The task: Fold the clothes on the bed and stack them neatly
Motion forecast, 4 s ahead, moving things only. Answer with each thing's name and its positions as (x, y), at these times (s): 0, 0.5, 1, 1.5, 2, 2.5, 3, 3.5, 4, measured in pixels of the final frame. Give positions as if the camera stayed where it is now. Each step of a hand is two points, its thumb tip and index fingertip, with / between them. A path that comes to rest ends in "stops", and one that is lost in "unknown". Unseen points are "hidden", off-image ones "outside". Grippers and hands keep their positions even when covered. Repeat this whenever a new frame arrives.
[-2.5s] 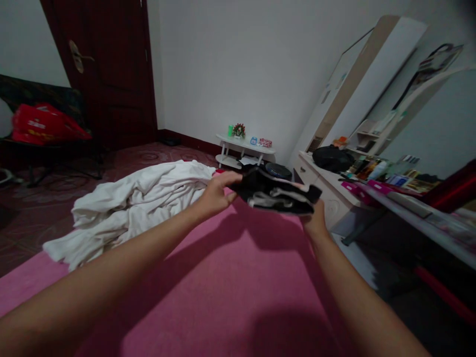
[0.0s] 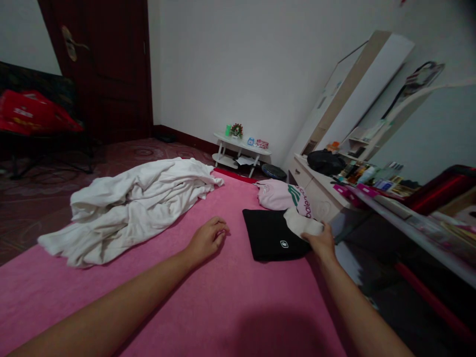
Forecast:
black and cream folded shirt: (279, 233) (279, 205) (282, 194) (284, 187) (285, 187) (286, 190) stops
right hand: (302, 231)/(319, 219) (301, 185)/(307, 176) unknown

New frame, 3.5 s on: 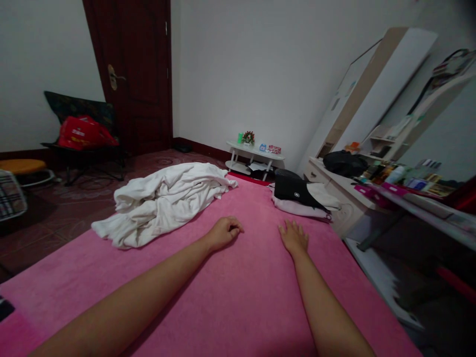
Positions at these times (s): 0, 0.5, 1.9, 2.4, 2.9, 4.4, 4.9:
white long-sleeved shirt: (173, 183) (173, 183) (176, 184) (190, 176) (228, 241) (237, 228) (250, 224)
left hand: (237, 231)/(244, 232) (238, 230)/(244, 232) (184, 184)/(176, 168) (195, 145)/(191, 150) (276, 294)/(284, 274) (265, 264)/(273, 261) (271, 279)/(275, 279)
right hand: (280, 225)/(287, 220) (282, 226)/(286, 220) (283, 226)/(284, 222) (283, 225)/(283, 222) (306, 220)/(300, 221) (179, 237)/(184, 231) (312, 208)/(315, 207)

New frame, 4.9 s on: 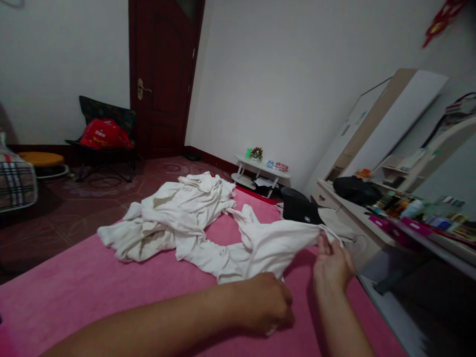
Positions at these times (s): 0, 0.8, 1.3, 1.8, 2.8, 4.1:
white long-sleeved shirt: (260, 248) (267, 263) (266, 259) (271, 263) (267, 281) (259, 252)
left hand: (286, 322)/(290, 322) (248, 251)/(248, 236) (249, 250)/(250, 236) (253, 250)/(257, 250) (210, 315)/(246, 289) (227, 198)/(231, 185)
right hand: (330, 239)/(333, 238) (286, 255)/(284, 247) (288, 255)/(285, 248) (301, 250)/(298, 246) (320, 281)/(303, 259) (324, 251)/(325, 238)

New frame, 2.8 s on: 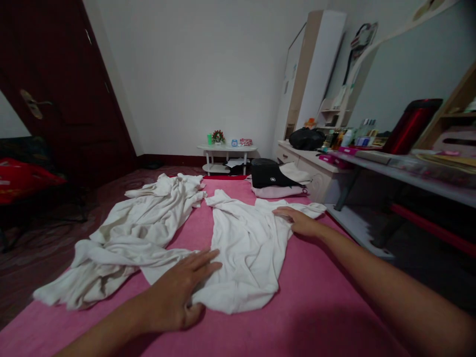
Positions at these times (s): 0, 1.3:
white long-sleeved shirt: (245, 248) (231, 228)
left hand: (197, 304)/(224, 265) (181, 194)/(181, 179)
right hand: (289, 226)/(273, 215) (284, 200)/(282, 190)

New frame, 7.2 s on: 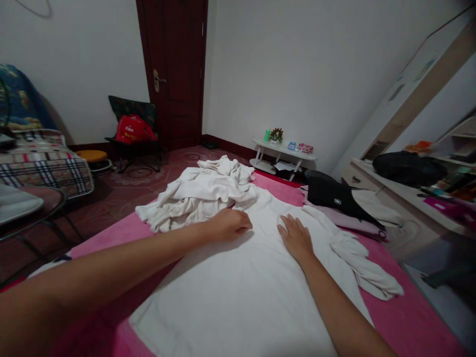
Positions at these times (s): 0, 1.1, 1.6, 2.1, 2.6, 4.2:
white long-sleeved shirt: (253, 278) (259, 280) (256, 286) (275, 291) (299, 272) (296, 287)
left hand: (246, 231)/(252, 230) (275, 233)/(279, 212) (201, 254)/(196, 239) (215, 276)/(215, 270) outside (265, 230)/(265, 220)
right hand: (280, 226)/(282, 217) (286, 222)/(283, 219) (268, 233)/(271, 239) (312, 199)/(305, 202) (363, 234)/(364, 236) (243, 356)/(234, 321)

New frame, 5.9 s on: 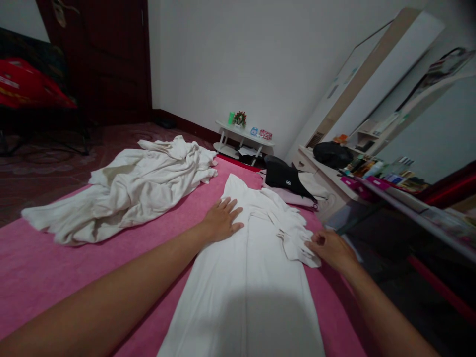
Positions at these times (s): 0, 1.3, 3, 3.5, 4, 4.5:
white long-sleeved shirt: (249, 263) (246, 268) (251, 271) (250, 255) (242, 252) (240, 250)
right hand: (309, 237)/(316, 239) (274, 311)/(270, 287) (264, 353)/(263, 348) (258, 337)/(263, 328) (256, 225)/(243, 209) (249, 220)/(246, 217)

